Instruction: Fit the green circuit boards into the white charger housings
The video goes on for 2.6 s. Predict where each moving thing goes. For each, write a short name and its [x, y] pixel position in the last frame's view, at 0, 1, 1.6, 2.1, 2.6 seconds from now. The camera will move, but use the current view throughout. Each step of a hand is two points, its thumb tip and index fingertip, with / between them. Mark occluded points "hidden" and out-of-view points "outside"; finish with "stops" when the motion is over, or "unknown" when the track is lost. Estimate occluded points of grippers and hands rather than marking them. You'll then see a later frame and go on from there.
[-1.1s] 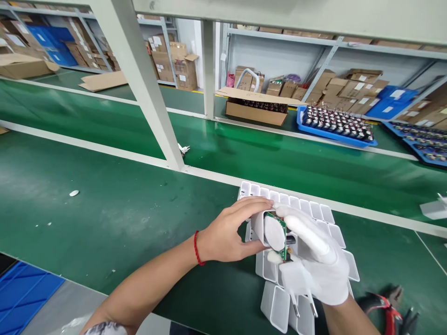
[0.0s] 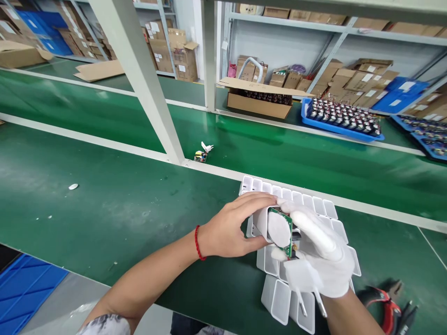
left hand: [277, 244]/[285, 205] [275, 239]/[285, 203] [272, 236]/[281, 201] [273, 237]/[281, 203] [276, 240]/[283, 202]

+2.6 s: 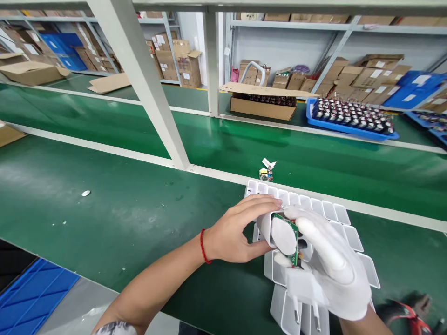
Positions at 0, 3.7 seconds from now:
white charger housing: [267, 229] [268, 240]
green circuit board with wired white plug cap: [285, 236] [276, 241]
left hand: [283, 249]/[289, 209] [276, 268]/[287, 218]

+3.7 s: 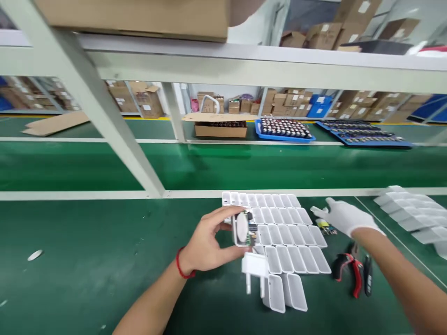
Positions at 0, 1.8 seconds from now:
white charger housing: [238, 230] [253, 231]
green circuit board with wired white plug cap: [244, 228] [273, 235]
left hand: [248, 248]/[247, 209] [263, 251]/[260, 209]

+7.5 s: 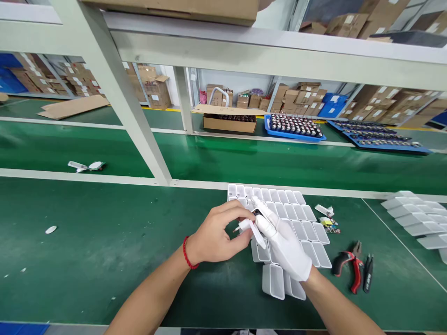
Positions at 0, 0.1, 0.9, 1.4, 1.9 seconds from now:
white charger housing: [265, 222] [266, 223] [261, 226] [255, 213] [234, 189]
green circuit board with wired white plug cap: [259, 220] [260, 221] [258, 224] [253, 213] [229, 187]
left hand: [248, 229]/[257, 224] [249, 230]/[257, 226] [250, 218]/[255, 214] [242, 213]/[252, 204] [226, 198]/[235, 188]
right hand: [257, 213]/[247, 197] [258, 214]/[247, 198] [259, 211]/[243, 210] [253, 200]/[241, 197] [226, 182]/[226, 190]

